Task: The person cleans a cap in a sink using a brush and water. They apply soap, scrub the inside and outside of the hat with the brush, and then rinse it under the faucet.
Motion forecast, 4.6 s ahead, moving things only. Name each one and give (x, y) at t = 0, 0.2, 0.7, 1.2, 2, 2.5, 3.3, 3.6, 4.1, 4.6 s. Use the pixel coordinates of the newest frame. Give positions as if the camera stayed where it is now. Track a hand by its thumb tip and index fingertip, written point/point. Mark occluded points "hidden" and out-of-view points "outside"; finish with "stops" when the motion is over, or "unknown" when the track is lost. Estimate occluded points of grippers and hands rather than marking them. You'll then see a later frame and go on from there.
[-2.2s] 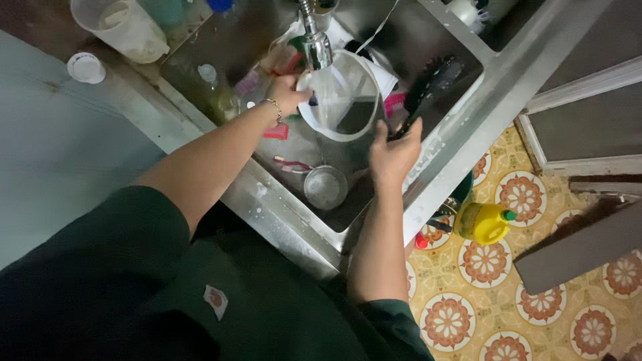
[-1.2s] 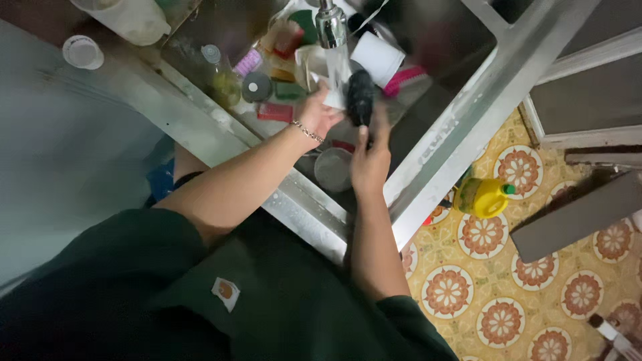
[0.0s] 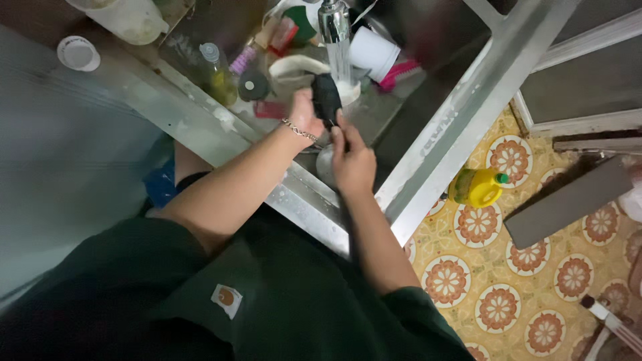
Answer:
cream and grey baseball cap: (304, 76) (303, 75) (301, 81) (293, 84) (297, 87) (292, 89) (287, 65) (284, 87) (304, 96) (319, 84)
black scrub brush: (328, 104) (350, 99) (344, 103) (320, 104) (347, 100) (326, 106) (336, 171) (357, 144) (390, 122) (423, 123)
left hand: (321, 85)/(332, 85) (324, 76)/(336, 80) (319, 78)/(326, 83) (319, 90)/(335, 86) (327, 85)/(336, 94) (316, 96)/(321, 98) (285, 75)/(283, 80) (261, 92)/(256, 102) (263, 78)/(263, 88) (291, 96)/(294, 109)
right hand: (334, 126)/(334, 118) (357, 117)/(356, 117) (355, 126)/(355, 123) (330, 130)/(332, 130) (356, 115)/(354, 115) (336, 129)/(337, 133) (340, 181)/(336, 168) (361, 157)/(369, 180) (352, 130)/(370, 144) (374, 124)/(385, 146)

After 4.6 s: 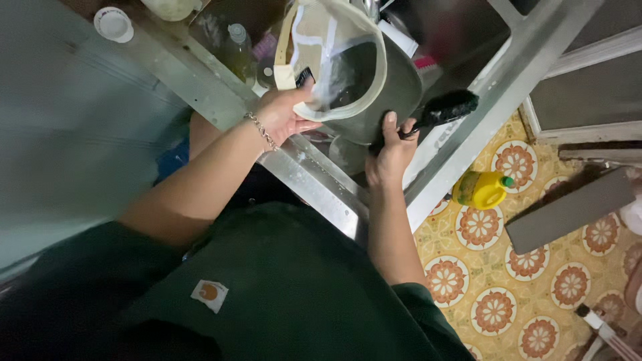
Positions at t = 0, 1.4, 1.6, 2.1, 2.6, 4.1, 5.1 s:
cream and grey baseball cap: (343, 68) (318, 80) (322, 81) (308, 79) (282, 99) (278, 98) (321, 80)
black scrub brush: (441, 110) (353, 118) (333, 124) (315, 128) (326, 130) (305, 132) (389, 80)
left hand: (315, 78)/(315, 92) (299, 102)/(319, 101) (296, 102)/(320, 98) (285, 102)/(308, 99) (248, 126)/(272, 127) (252, 130)/(270, 123) (281, 57)/(304, 67)
right hand: (393, 110)/(403, 132) (366, 140)/(366, 142) (346, 144)/(345, 146) (329, 153)/(329, 156) (346, 142)/(344, 142) (322, 154)/(325, 155) (360, 101)/(365, 98)

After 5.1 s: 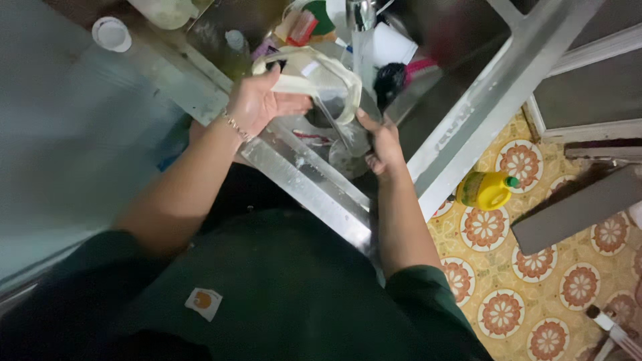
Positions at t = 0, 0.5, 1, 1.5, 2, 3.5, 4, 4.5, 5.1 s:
cream and grey baseball cap: (319, 88) (370, 49) (376, 69) (373, 92) (384, 90) (354, 59) (323, 53) (343, 69) (335, 72)
black scrub brush: (387, 86) (444, 74) (439, 75) (440, 93) (460, 103) (431, 70) (411, 54) (431, 67) (416, 94)
left hand: (278, 67)/(302, 76) (359, 87)/(349, 66) (348, 50)/(345, 79) (356, 100)/(341, 86) (348, 67)/(350, 82) (321, 60)/(331, 32) outside outside (377, 99)/(369, 91)
right hand: (358, 109)/(364, 104) (378, 77)/(416, 74) (379, 107)/(401, 109) (386, 122)/(405, 124) (395, 123)/(417, 130) (373, 96)/(394, 97) (361, 83)/(383, 84) (375, 93)/(396, 92) (343, 126)/(375, 129)

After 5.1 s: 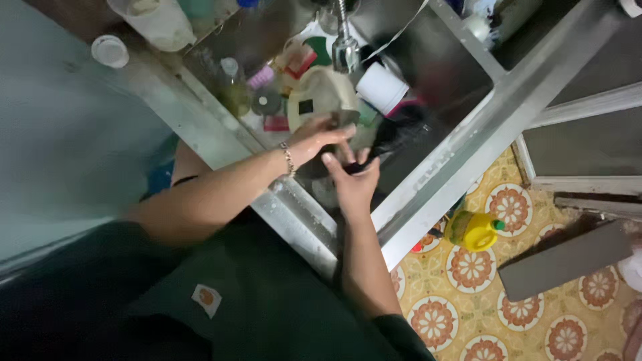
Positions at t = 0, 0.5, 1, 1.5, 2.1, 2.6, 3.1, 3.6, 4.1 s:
cream and grey baseball cap: (321, 105) (290, 100) (287, 108) (319, 127) (320, 136) (321, 129) (321, 135) (313, 123) (306, 112)
black scrub brush: (397, 134) (329, 188) (336, 184) (362, 141) (365, 146) (325, 165) (319, 157) (328, 176) (298, 166)
left hand: (359, 135)/(354, 126) (265, 133)/(272, 122) (284, 147)/(284, 109) (302, 185)/(302, 168) (286, 162)/(289, 155) (286, 164)/(290, 157) (293, 123)/(324, 120) (274, 106)/(303, 114) (258, 124)/(283, 107)
right hand: (325, 157)/(356, 163) (347, 195)/(344, 200) (348, 199)/(347, 185) (362, 173)/(369, 156) (368, 169)/(370, 161) (336, 190)/(338, 187) (326, 183)/(329, 180) (342, 199)/(347, 190) (313, 192)/(317, 181)

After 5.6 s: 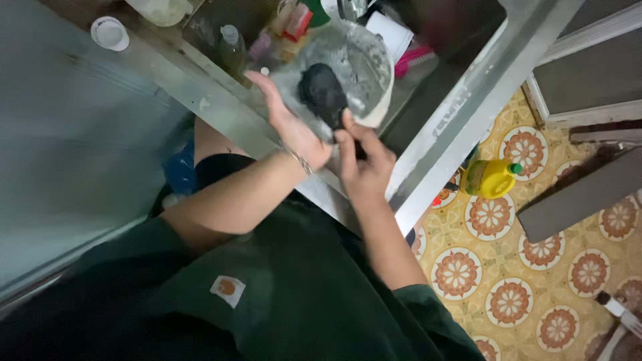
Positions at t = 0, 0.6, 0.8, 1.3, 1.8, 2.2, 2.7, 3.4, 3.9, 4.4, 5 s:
cream and grey baseball cap: (343, 75) (336, 80) (346, 89) (315, 81) (331, 83) (338, 85) (322, 87) (313, 98) (318, 95) (314, 110) (312, 104)
black scrub brush: (326, 98) (353, 127) (326, 122) (344, 131) (335, 118) (328, 120) (352, 121) (378, 101) (323, 129) (362, 94) (373, 89)
left hand: (250, 81)/(270, 64) (253, 63)/(313, 41) (257, 78)/(277, 66) (245, 83)/(261, 68) (268, 68)/(284, 53) (266, 69)/(278, 52) (252, 67)/(301, 52) (262, 73)/(290, 61) (253, 69)/(288, 61) (253, 80)/(290, 69) (276, 96)/(306, 77)
right hand: (342, 133)/(346, 127) (368, 152)/(376, 146) (341, 154)/(348, 140) (360, 151)/(361, 142) (351, 141)/(355, 131) (343, 149)/(345, 142) (367, 145)/(372, 134) (389, 123)/(389, 120) (335, 151)/(342, 143) (372, 119)/(374, 111) (384, 115)/(387, 108)

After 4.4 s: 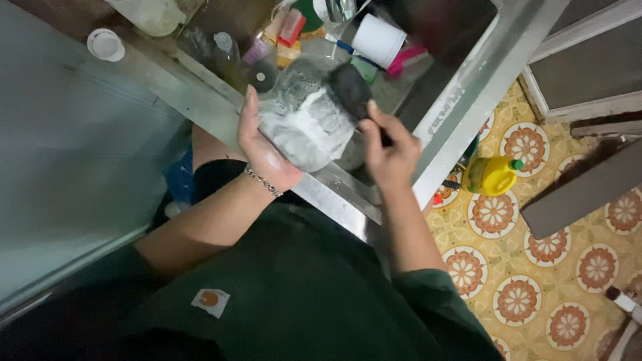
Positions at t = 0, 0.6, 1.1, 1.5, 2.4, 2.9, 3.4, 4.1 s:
cream and grey baseball cap: (306, 112) (304, 106) (297, 91) (301, 101) (306, 94) (316, 115) (304, 109) (301, 76)
black scrub brush: (353, 95) (364, 90) (324, 114) (347, 101) (314, 116) (347, 89) (356, 109) (362, 82)
left hand: (244, 85)/(281, 73) (267, 100)/(297, 81) (295, 156)/(299, 153) (305, 170)/(312, 165) (334, 178)/(335, 129) (348, 190)/(345, 138) (326, 164)/(323, 113) (297, 64)/(325, 48)
right hand: (364, 119)/(366, 111) (376, 114)/(378, 108) (339, 135)/(344, 133) (362, 125)/(368, 118) (334, 139)/(337, 134) (363, 111)/(367, 110) (372, 132)/(375, 125) (377, 111)/(381, 106)

